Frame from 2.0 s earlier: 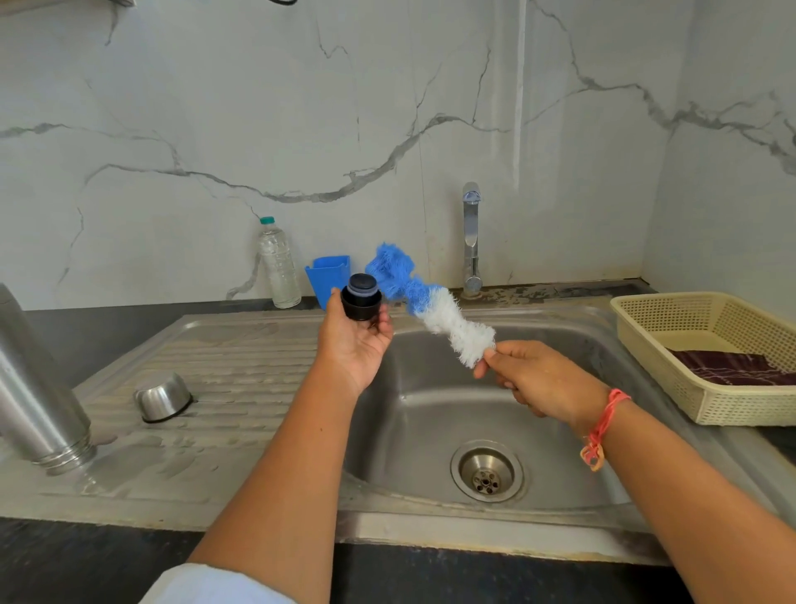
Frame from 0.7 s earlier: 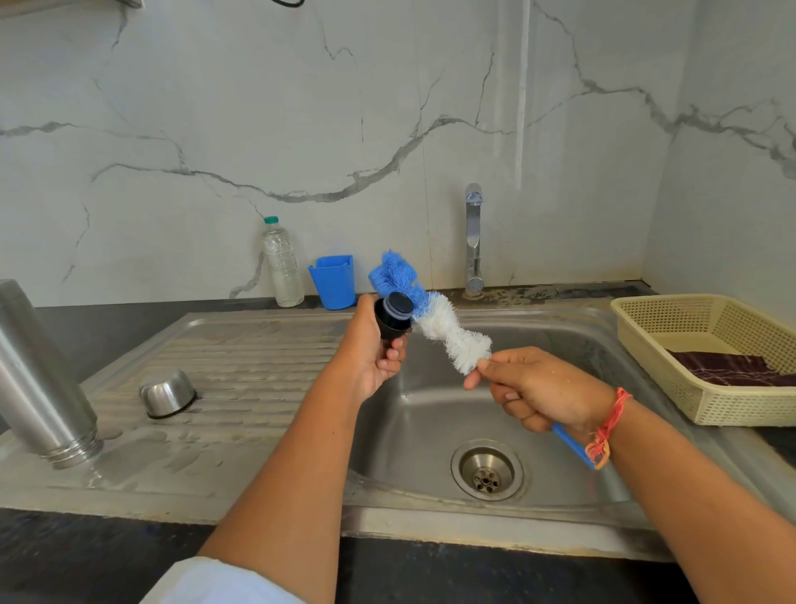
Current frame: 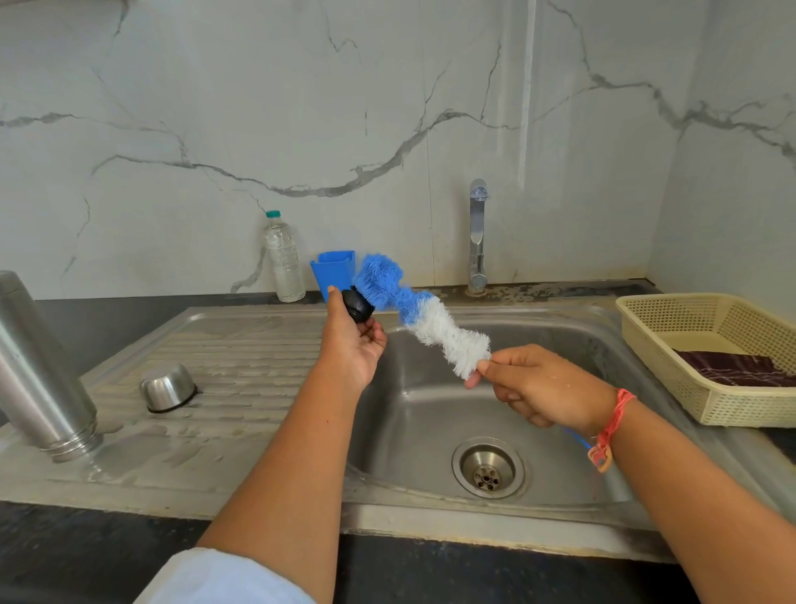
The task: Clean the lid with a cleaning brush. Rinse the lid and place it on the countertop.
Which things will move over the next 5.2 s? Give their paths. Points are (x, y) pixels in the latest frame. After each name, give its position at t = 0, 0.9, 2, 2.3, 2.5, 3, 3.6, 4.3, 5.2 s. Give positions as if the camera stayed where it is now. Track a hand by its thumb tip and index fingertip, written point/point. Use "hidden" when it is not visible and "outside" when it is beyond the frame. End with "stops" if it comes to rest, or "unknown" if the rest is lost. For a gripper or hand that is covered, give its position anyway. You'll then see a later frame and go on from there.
black flask stopper lid: (357, 305) (348, 303) (372, 292) (395, 309) (387, 309) (344, 294) (329, 305) stops
blue and white bottle brush: (455, 341) (454, 354) (462, 337) (469, 335) (481, 315) (431, 288) (348, 186) (325, 231) (341, 232)
left hand: (339, 285)/(369, 302) (343, 284)/(362, 302) (359, 277)/(386, 296) (388, 286)/(408, 313) (375, 288)/(397, 312) (326, 283)/(342, 290) (311, 299)/(331, 307) (317, 292)/(335, 302) (316, 293)/(333, 301)
right hand: (481, 361)/(470, 387) (478, 373)/(470, 402) (484, 361)/(470, 390) (491, 358)/(478, 386) (500, 342)/(483, 368) (471, 317)/(460, 330) (379, 160)/(375, 171) (335, 199)/(338, 211) (361, 216)/(326, 201)

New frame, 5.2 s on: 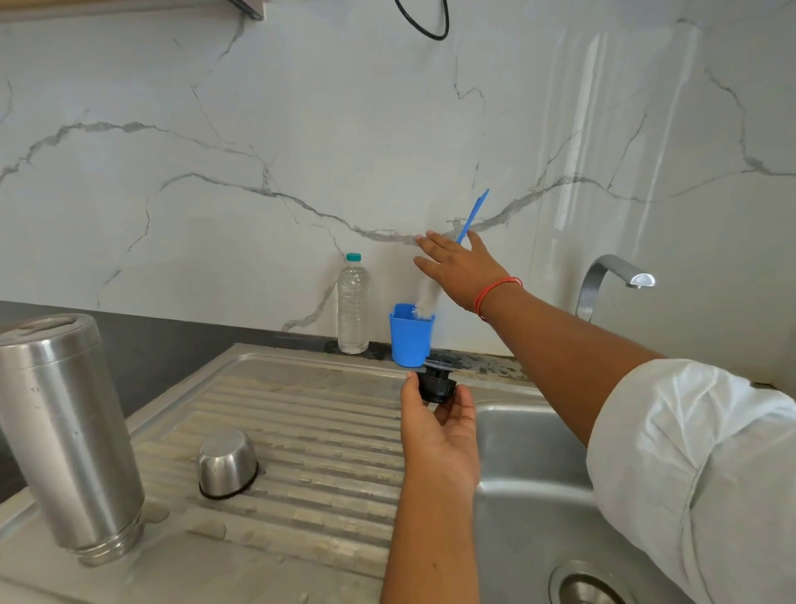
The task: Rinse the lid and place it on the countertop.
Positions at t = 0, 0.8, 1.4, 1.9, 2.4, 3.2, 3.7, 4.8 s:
black flask stopper lid: (437, 382) (531, 397) (578, 423) (628, 401) (615, 403) (610, 411) (623, 395) (610, 452)
left hand: (423, 369)/(436, 379) (529, 389)/(523, 396) (582, 421)/(559, 413) (621, 395)/(606, 386) (574, 394)/(585, 397) (582, 399)/(589, 394) (570, 380)/(565, 351) (590, 445)/(576, 424)
right hand: (458, 275)/(421, 253) (584, 367)/(594, 356) (597, 387)/(569, 420) (636, 379)/(614, 399) (603, 389)/(600, 399) (596, 397)/(591, 404) (597, 413)/(609, 380) (599, 480)/(592, 399)

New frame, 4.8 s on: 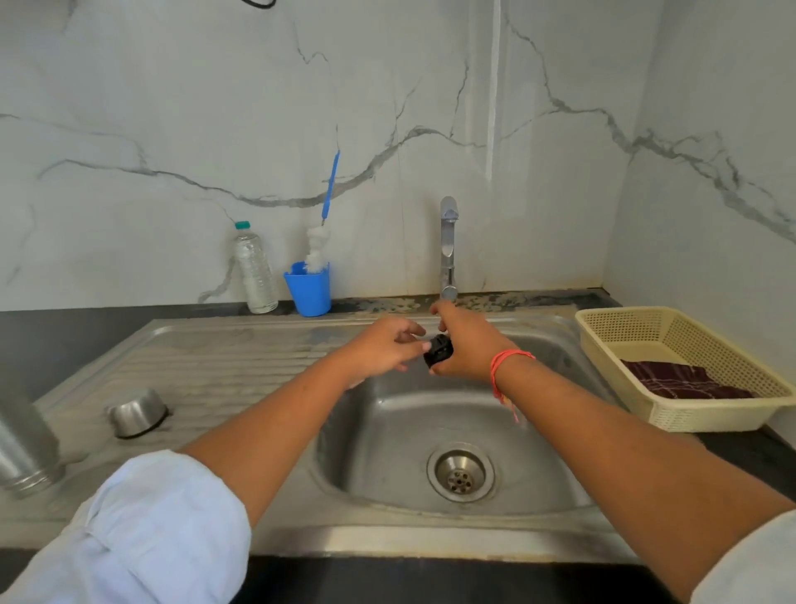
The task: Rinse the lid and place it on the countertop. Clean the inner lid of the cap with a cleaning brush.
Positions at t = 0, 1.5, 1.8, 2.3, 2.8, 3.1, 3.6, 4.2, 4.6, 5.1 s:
black flask stopper lid: (438, 350) (99, 465) stops
steel cup-shaped flask cap: (136, 412) (136, 412) (136, 412) (143, 398) (182, 371) (328, 336) (469, 314) (452, 313) (451, 322) (451, 325)
left hand: (428, 348)/(426, 336) (113, 460)/(106, 442) (130, 458)/(111, 426) (91, 405)/(122, 384) (128, 375)/(147, 363) (287, 348)/(289, 342) (439, 300)/(453, 283) (432, 288)/(442, 275) stops
right hand: (431, 371)/(432, 314) (185, 439)/(202, 411) (185, 433)/(203, 405) (128, 416)/(125, 382) (165, 385)/(179, 350) (308, 328)/(336, 336) (464, 298)/(467, 308) (443, 312)/(459, 293) (446, 309)/(447, 314) (443, 332)/(449, 319)

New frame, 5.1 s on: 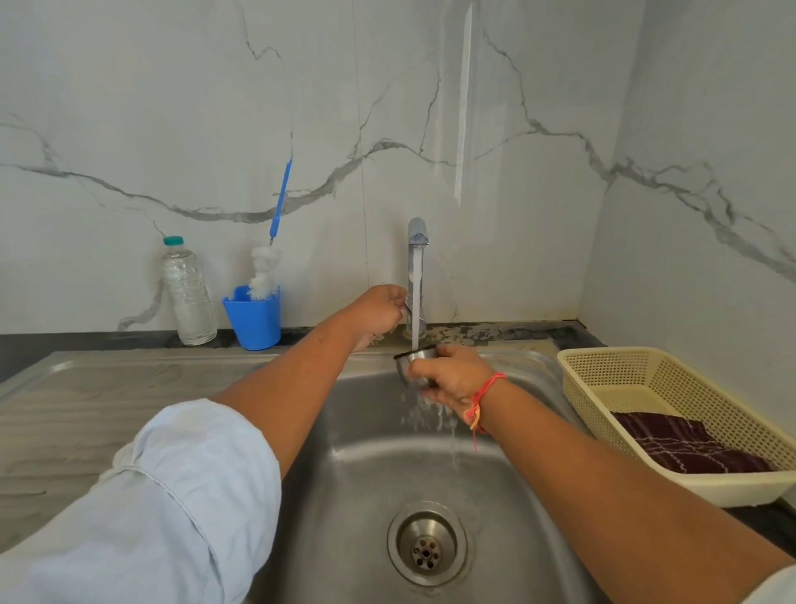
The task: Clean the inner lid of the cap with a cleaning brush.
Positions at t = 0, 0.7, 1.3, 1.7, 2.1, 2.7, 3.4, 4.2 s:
blue and white bottle brush: (265, 258) (265, 258) (265, 258) (265, 258) (267, 259) (252, 223) (311, 228) (347, 401)
steel cup-shaped flask cap: (417, 366) (423, 369) (336, 378) (227, 345) (201, 345) (199, 346) (232, 348) (298, 390)
left hand: (391, 322)/(404, 304) (404, 332)/(413, 306) (348, 361)/(346, 371) (226, 333)/(232, 339) (206, 338)/(214, 341) (206, 339)/(216, 342) (234, 339)/(246, 342) (301, 369)/(304, 371)
right hand: (407, 377)/(415, 360) (418, 390)/(426, 350) (337, 387)/(347, 344) (270, 268)/(291, 259) (267, 193)/(282, 211) (248, 139)/(252, 140) (320, 116)/(323, 118) (388, 466)/(379, 422)

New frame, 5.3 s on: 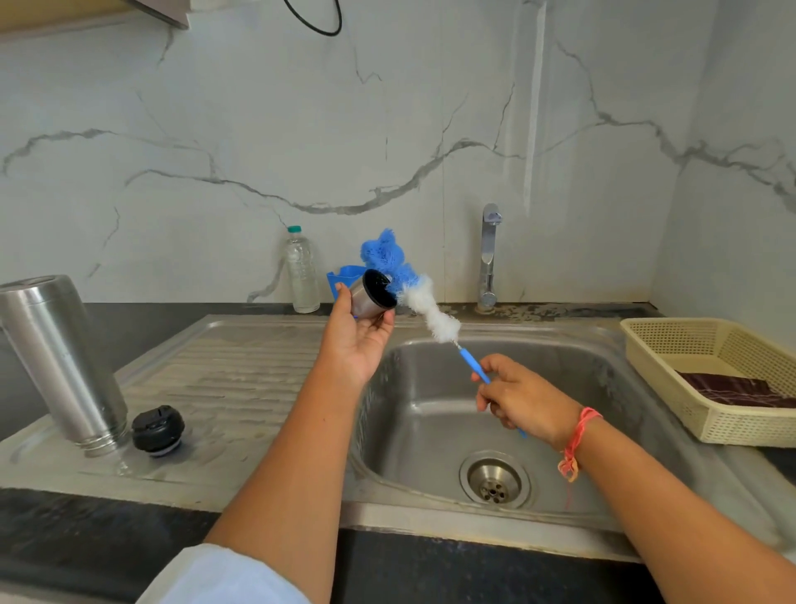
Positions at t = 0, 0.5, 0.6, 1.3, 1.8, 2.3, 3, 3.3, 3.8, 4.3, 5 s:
blue and white bottle brush: (435, 318) (444, 335) (448, 337) (439, 348) (439, 338) (433, 349) (455, 341) (443, 352) (438, 357) (444, 350) (453, 343)
steel cup-shaped flask cap: (372, 294) (348, 300) (348, 300) (363, 305) (349, 313) (360, 300) (370, 321) (367, 312) (358, 302) (374, 313) (376, 289)
left hand: (345, 282)/(371, 289) (326, 281)/(353, 293) (327, 281)/(349, 295) (351, 282)/(369, 300) (343, 282)/(351, 301) (348, 278)/(366, 290) (366, 292)/(373, 301) (358, 287)/(372, 294) (340, 286)/(362, 291) (361, 290)/(367, 301) (367, 287)/(373, 290)
right hand: (480, 386)/(471, 384) (501, 361)/(489, 352) (506, 361)/(494, 351) (490, 364)/(486, 400) (497, 352)/(504, 354) (483, 367)/(483, 399) (504, 350)/(513, 356) (484, 361)/(485, 397) (475, 368)/(470, 400) (478, 367)/(477, 394) (487, 358)/(481, 386)

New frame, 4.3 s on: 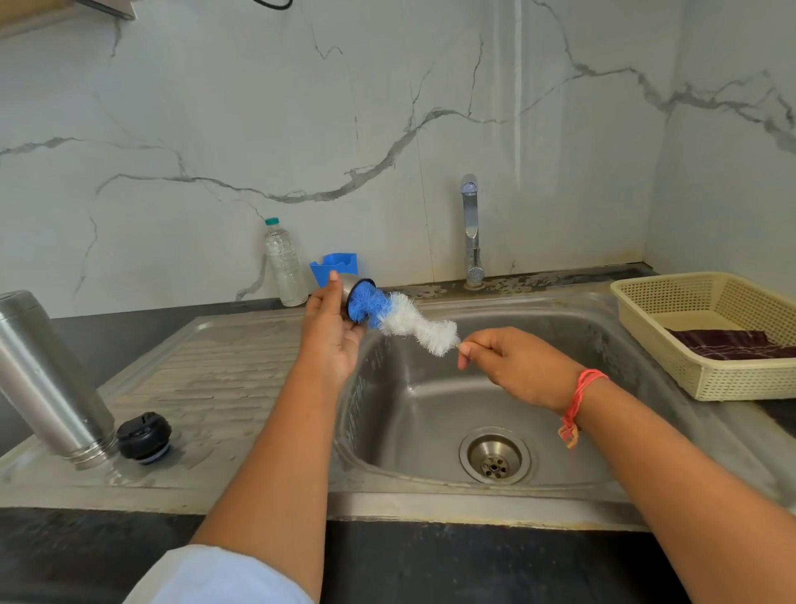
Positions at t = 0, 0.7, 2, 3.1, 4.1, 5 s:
blue and white bottle brush: (427, 330) (434, 322) (440, 324) (451, 324) (438, 323) (433, 329)
steel cup-shaped flask cap: (354, 299) (353, 274) (331, 294) (365, 284) (353, 297) (345, 291)
left hand: (338, 277)/(347, 287) (342, 273)/(350, 276) (326, 276)/(340, 282) (352, 284)/(363, 284) (341, 272)/(358, 287) (340, 265)/(352, 278)
right hand: (460, 344)/(462, 372) (468, 334)/(464, 364) (476, 339)/(482, 361) (485, 340)/(488, 365) (476, 335)/(478, 346) (468, 345)/(471, 369)

